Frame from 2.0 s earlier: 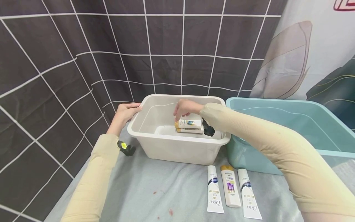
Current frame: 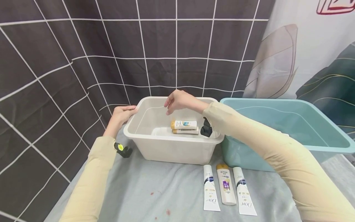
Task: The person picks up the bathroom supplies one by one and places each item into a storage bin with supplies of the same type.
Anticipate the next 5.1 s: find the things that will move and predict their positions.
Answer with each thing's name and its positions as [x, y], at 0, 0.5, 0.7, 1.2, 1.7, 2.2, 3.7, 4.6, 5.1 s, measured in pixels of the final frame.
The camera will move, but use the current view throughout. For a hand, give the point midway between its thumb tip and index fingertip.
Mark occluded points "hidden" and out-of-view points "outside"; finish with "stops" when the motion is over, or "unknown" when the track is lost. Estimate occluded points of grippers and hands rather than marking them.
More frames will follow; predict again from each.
right hand: [168, 111] [169, 111] [169, 110] [172, 109] [174, 110] [175, 111] [185, 119] [192, 123] [195, 124]

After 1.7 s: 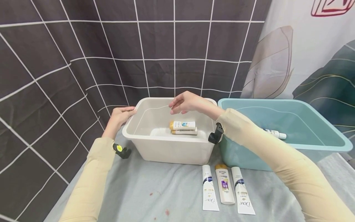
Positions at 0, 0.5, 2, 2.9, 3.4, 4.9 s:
right hand: [172, 110] [173, 111] [183, 119] [190, 123] [193, 125] [203, 131]

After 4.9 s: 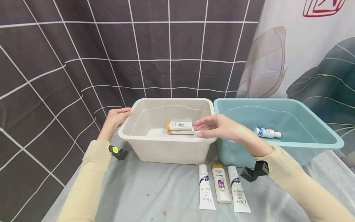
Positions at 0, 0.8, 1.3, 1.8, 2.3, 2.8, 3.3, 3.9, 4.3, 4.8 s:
right hand: [199, 131] [203, 136] [207, 139] [210, 143] [214, 149] [216, 154] [218, 158] [217, 162] [218, 165] [219, 167]

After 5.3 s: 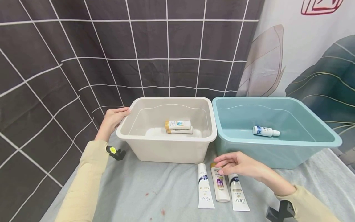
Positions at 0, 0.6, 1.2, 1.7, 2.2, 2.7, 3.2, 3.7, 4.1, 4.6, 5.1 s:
right hand: [220, 168] [221, 169] [223, 171] [224, 172] [225, 173] [222, 173] [218, 173] [216, 173] [215, 176] [214, 178] [214, 181]

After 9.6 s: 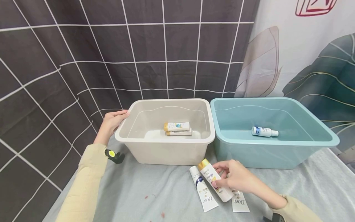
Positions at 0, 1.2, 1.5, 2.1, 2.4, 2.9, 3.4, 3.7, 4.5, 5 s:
white shampoo bottle with gold cap and purple label: [215, 181] [216, 178] [216, 178] [217, 176] [216, 176] [215, 174] [214, 172] [214, 170] [213, 166] [211, 163]
right hand: [214, 179] [214, 176] [214, 176] [215, 174] [215, 174] [214, 172] [213, 170] [213, 168] [212, 164] [210, 162]

